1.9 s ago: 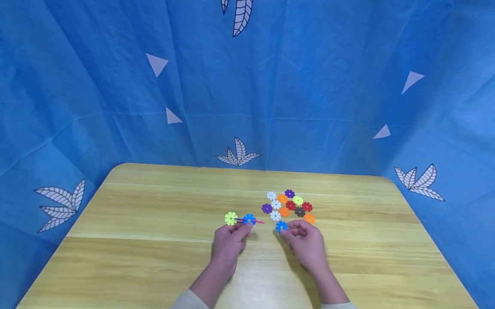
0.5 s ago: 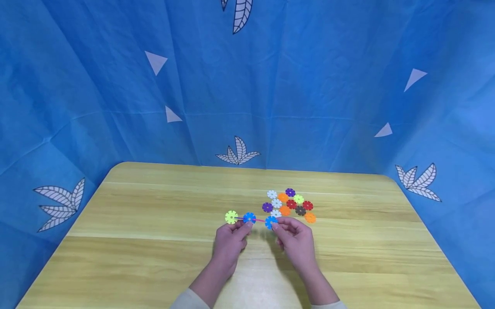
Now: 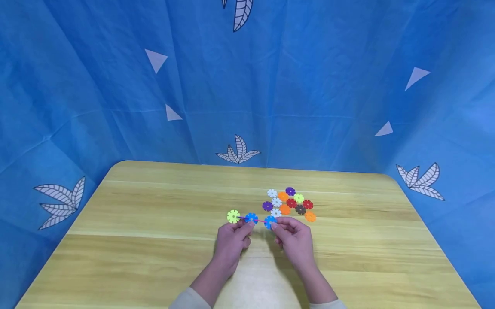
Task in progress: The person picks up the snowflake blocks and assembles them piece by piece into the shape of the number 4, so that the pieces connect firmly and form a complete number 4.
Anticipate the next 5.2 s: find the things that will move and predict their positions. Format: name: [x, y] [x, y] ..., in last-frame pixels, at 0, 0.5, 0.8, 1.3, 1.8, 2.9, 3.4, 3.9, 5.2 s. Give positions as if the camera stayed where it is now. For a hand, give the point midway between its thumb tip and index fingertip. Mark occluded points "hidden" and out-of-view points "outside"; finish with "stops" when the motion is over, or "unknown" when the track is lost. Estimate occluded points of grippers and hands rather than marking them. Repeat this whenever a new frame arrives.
multicolored snowflake block chain: [247, 219] [246, 220] [245, 218] [240, 219] [237, 219] stops
blue snowflake block: [270, 222] [269, 224] [268, 221] [263, 223] [261, 221] stops
white snowflake block: [276, 212] [276, 212] [276, 212] [276, 212] [276, 212] [275, 214] [275, 219] [275, 220] [276, 224]

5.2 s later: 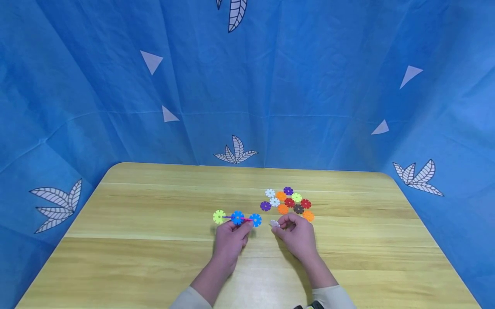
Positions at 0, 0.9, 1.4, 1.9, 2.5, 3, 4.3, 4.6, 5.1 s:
white snowflake block: [275, 223] [267, 223] [266, 223] [265, 222] [262, 221] stops
right hand: [277, 226] [270, 227] [267, 225] [266, 223] [264, 223] [264, 223] [264, 223] [264, 222] [269, 220]

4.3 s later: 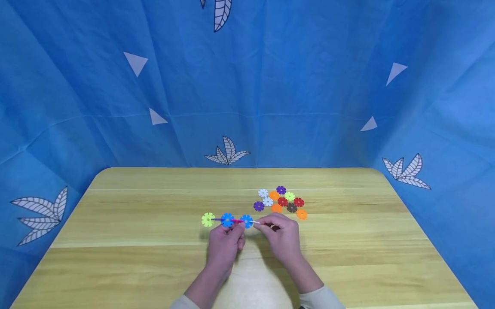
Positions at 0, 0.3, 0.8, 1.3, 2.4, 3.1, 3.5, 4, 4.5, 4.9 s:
right hand: [258, 224] [258, 222] [263, 220] [283, 213] [300, 212] [301, 212] [301, 213] stops

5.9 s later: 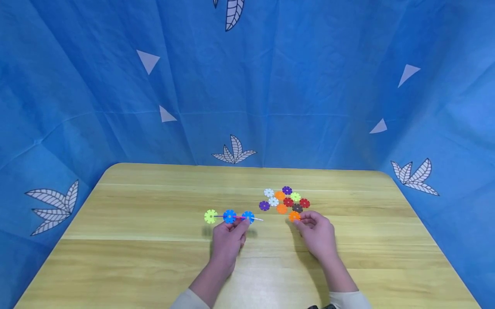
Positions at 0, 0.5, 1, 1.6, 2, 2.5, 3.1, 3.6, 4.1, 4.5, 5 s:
orange snowflake block: [295, 217] [285, 218] [277, 221] [271, 222] [269, 224] [269, 224] [269, 225] [268, 226] [267, 225] [268, 222] [273, 219]
right hand: [297, 219] [288, 220] [281, 221] [275, 222] [274, 223] [273, 224] [273, 224] [271, 224] [271, 222] [270, 221] [274, 217]

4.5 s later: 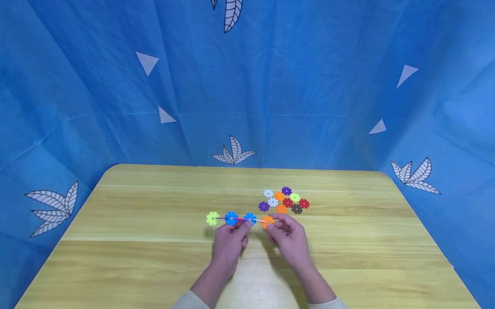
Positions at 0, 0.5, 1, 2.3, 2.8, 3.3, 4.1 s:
multicolored snowflake block chain: [227, 219] [231, 216] [240, 216] [243, 221] [236, 209] [234, 206] [235, 205]
blue snowflake block: [250, 219] [254, 216] [263, 216] [265, 214] [253, 195] [248, 189] [249, 188]
white snowflake block: [259, 221] [263, 217] [272, 217] [274, 212] [260, 191] [254, 183] [255, 183]
orange snowflake block: [268, 222] [272, 220] [281, 219] [282, 211] [267, 188] [260, 180] [260, 180]
left hand: [253, 223] [247, 223] [231, 218] [231, 226] [226, 221] stops
right hand: [269, 221] [273, 218] [281, 217] [284, 211] [280, 213] [274, 213] [275, 214]

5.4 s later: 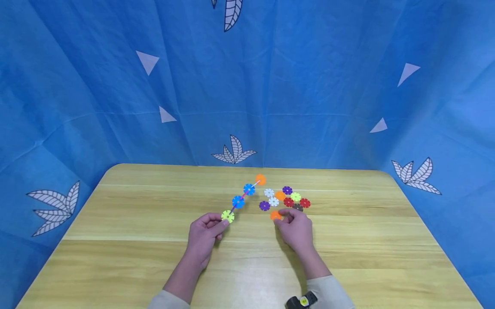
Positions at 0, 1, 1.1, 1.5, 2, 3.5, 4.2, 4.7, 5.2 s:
blue snowflake block: [249, 190] [250, 190] [250, 190] [251, 190] [253, 191] [255, 198] stops
white snowflake block: [255, 184] [257, 184] [256, 184] [257, 185] [259, 186] [261, 194] stops
orange snowflake block: [261, 180] [261, 180] [261, 181] [262, 181] [263, 183] [265, 192] [268, 193] [266, 193] [264, 192]
orange snowflake block: [276, 215] [271, 222] [270, 221] [264, 223] [255, 221] [241, 219] [239, 220] stops
right hand: [278, 216] [275, 224] [274, 224] [267, 225] [259, 224] [245, 219] [242, 221] stops

